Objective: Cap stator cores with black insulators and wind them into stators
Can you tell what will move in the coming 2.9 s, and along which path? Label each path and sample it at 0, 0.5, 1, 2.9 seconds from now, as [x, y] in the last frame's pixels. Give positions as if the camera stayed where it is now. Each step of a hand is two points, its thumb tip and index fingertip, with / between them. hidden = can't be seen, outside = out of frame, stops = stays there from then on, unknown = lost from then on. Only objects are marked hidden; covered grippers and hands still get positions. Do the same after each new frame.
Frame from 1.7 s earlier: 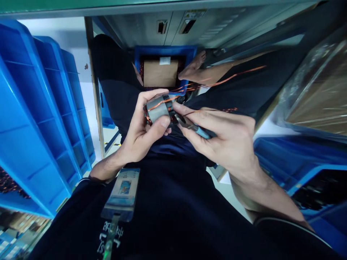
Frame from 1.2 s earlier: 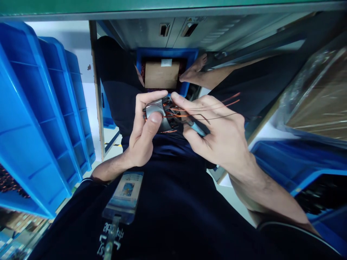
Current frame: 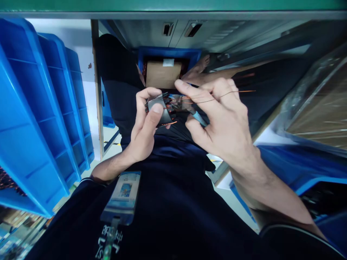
copper-wound stator: [162, 110] [170, 117] [160, 106] [14, 112]
blue-handled wire cutters: [194, 113] [192, 114] [178, 106] [37, 124]
left hand: [160, 100]/[157, 96] [162, 94]/[164, 106] [154, 89]/[152, 102] [24, 108]/[24, 105]
right hand: [186, 115]/[173, 85] [189, 118]/[170, 91] [176, 107]/[159, 90] [47, 122]/outside

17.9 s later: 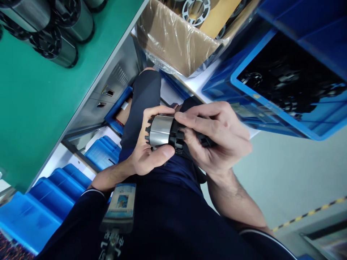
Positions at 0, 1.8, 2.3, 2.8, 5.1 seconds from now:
steel stator core: [161, 131] [134, 103] [134, 101] [134, 99] hidden
steel stator core: hidden [145, 132] [152, 131] [151, 130] hidden
black plastic insulator cap: [177, 135] [136, 101] [140, 97] [144, 94] hidden
black plastic insulator cap: [205, 139] [157, 134] [165, 133] [163, 132] hidden
left hand: [174, 151]/[173, 120] [100, 89]/[141, 103] unknown
right hand: [180, 126]/[179, 110] [157, 151]/[164, 119] [157, 150]/[169, 119] [159, 147]/[169, 116] outside

